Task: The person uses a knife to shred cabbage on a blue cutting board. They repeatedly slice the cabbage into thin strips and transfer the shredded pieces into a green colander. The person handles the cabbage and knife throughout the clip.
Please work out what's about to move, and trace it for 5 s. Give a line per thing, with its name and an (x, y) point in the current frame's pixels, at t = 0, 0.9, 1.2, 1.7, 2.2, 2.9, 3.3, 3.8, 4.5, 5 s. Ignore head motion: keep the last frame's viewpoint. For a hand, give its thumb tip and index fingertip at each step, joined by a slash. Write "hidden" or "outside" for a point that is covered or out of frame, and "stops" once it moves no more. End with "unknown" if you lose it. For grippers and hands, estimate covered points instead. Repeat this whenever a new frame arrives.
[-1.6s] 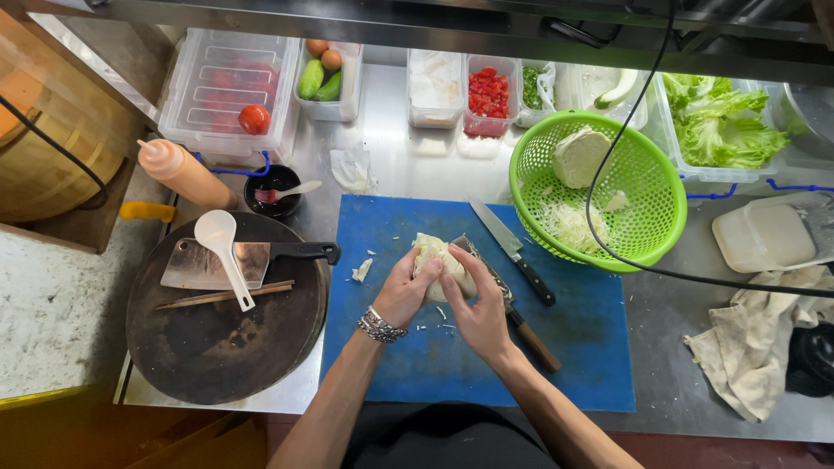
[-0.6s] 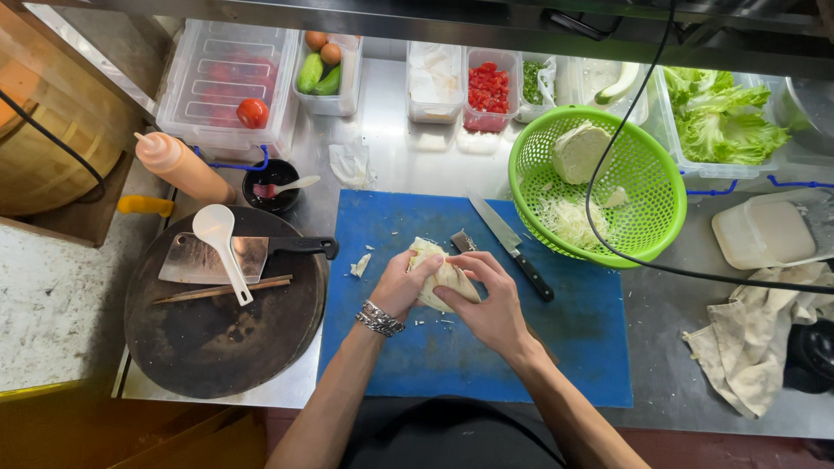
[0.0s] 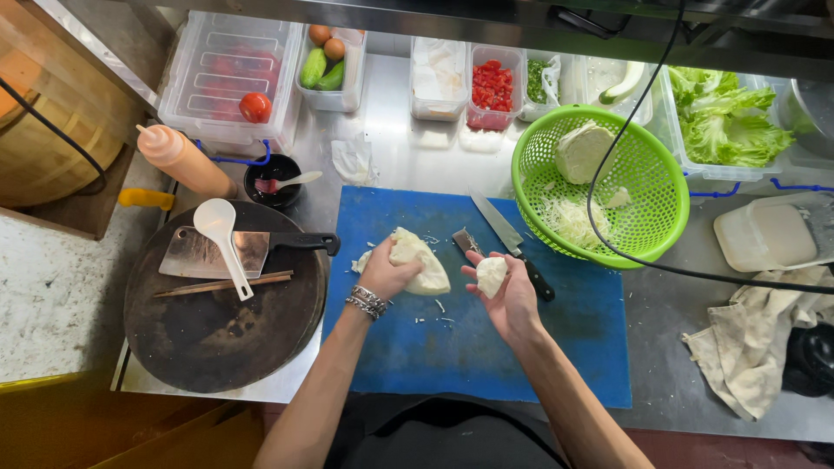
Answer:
large cabbage wedge: (417, 264) (370, 219) stops
small cabbage piece: (491, 275) (458, 286) (463, 288) (466, 284) (470, 284) (474, 285) stops
wooden-handled knife: (468, 246) (468, 246) (468, 246) (508, 291) (509, 287) (514, 306) (515, 298) (496, 266) (507, 284) (510, 287)
left hand: (430, 265)/(407, 242) (414, 248)/(396, 208) (462, 307)/(464, 288) (469, 297)/(467, 279) (474, 292)/(474, 288) (472, 292)/(471, 287) (476, 288)/(470, 287) (477, 286)/(477, 284) (479, 284)/(473, 286) (478, 285)/(470, 288)
right hand: (506, 254)/(490, 254) (456, 282)/(478, 265) (462, 296)/(471, 284) (520, 324)/(525, 301) (506, 310)/(511, 315) (507, 336)/(514, 347) (506, 329)/(511, 338) (491, 302)/(494, 309) (502, 320)/(503, 329) (503, 320)/(507, 329)

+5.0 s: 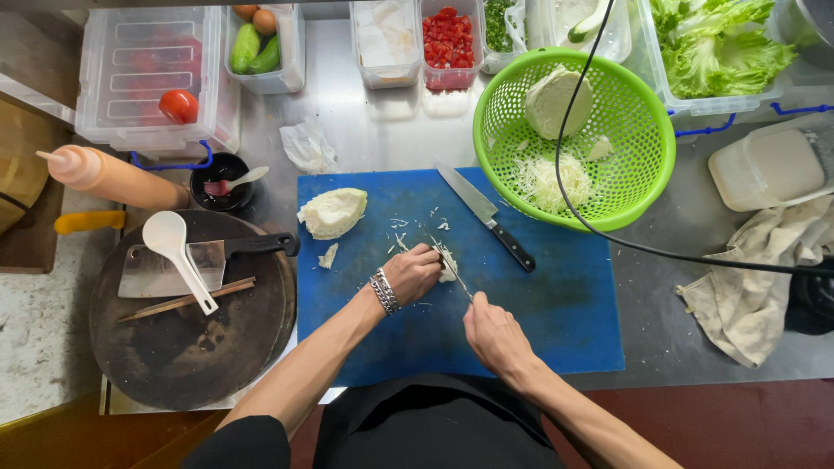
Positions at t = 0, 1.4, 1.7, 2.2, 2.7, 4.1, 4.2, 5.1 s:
wooden-handled knife: (461, 283) (445, 263) (441, 257) (452, 269) (460, 287) (442, 267) (437, 255) (451, 277)
right hand: (471, 308)/(476, 316) (460, 296)/(465, 303) (457, 289)/(461, 292) (465, 300)/(469, 304) (471, 317)/(476, 325) (455, 297)/(459, 300) (451, 289)/(457, 291) (463, 308)/(468, 315)

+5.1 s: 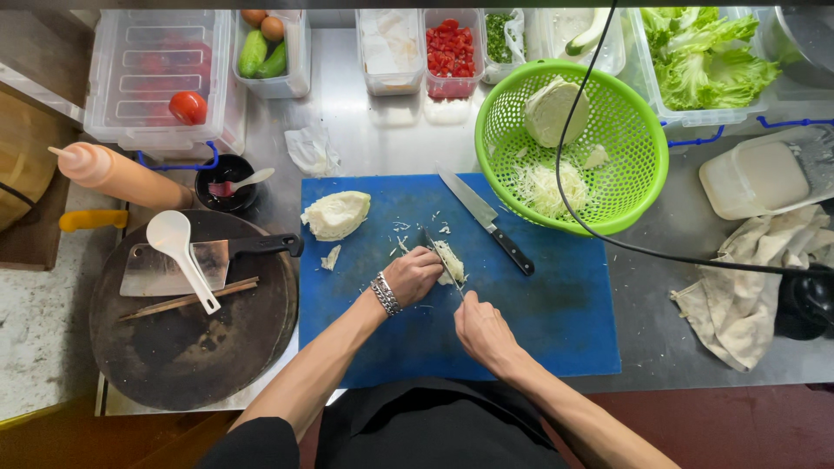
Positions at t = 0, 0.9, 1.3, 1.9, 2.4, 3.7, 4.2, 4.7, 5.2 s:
wooden-handled knife: (452, 278) (450, 274) (455, 281) (444, 265) (457, 288) (446, 274) (459, 292) (458, 294) (442, 264)
right hand: (465, 308)/(468, 315) (463, 307)/(467, 315) (467, 311)/(471, 320) (453, 293)/(457, 300) (468, 319)/(474, 326) (460, 306)/(464, 312) (468, 322)/(473, 335) (468, 325)/(473, 335) (451, 296)/(456, 302)

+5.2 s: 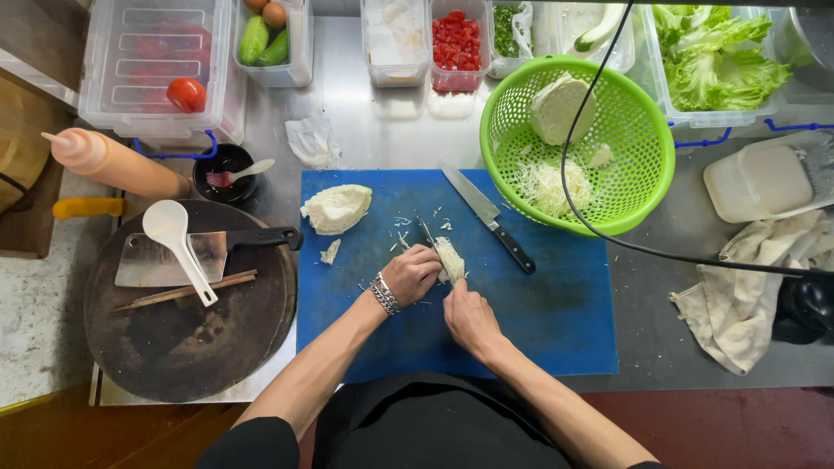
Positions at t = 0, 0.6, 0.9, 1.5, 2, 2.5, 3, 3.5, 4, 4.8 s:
wooden-handled knife: (444, 263) (452, 281) (444, 265) (448, 275) (452, 280) (443, 264) (453, 287) (440, 265) (453, 277) (455, 271)
right hand: (453, 296)/(457, 302) (461, 310)/(465, 318) (453, 294)/(456, 300) (458, 308)/(461, 315) (462, 310)/(466, 319) (451, 296)/(454, 302) (460, 314)/(464, 323) (449, 298)/(452, 303) (462, 307)/(465, 312) (468, 306)/(469, 316)

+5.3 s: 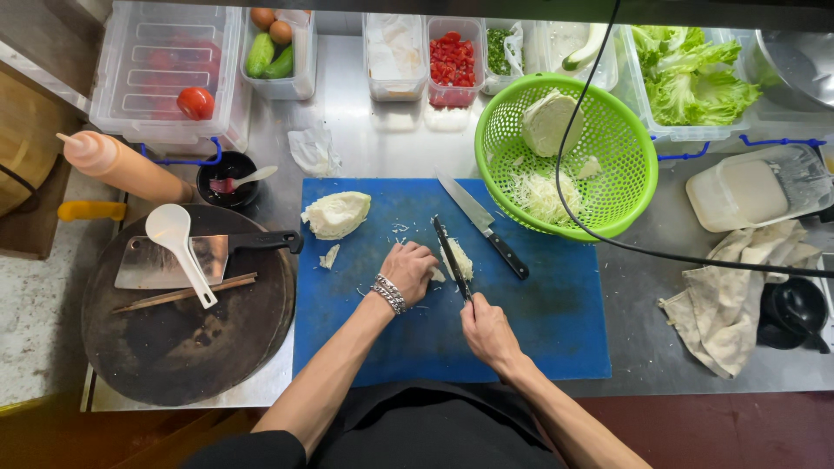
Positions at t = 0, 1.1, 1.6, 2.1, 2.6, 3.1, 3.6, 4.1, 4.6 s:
wooden-handled knife: (456, 271) (447, 275) (447, 276) (453, 279) (444, 276) (451, 284) (450, 281) (438, 262) (446, 274)
left hand: (431, 273)/(435, 271) (412, 270)/(408, 264) (433, 277)/(430, 265) (427, 270)/(426, 268) (431, 271)/(430, 268) (430, 272)/(425, 271) stops
right hand: (469, 306)/(470, 318) (458, 306)/(460, 318) (459, 307)/(462, 318) (465, 314)/(469, 322) (455, 309)/(459, 317) (457, 313)/(462, 322) (460, 311)/(464, 318) (447, 292)/(451, 297) (453, 303)/(458, 310)

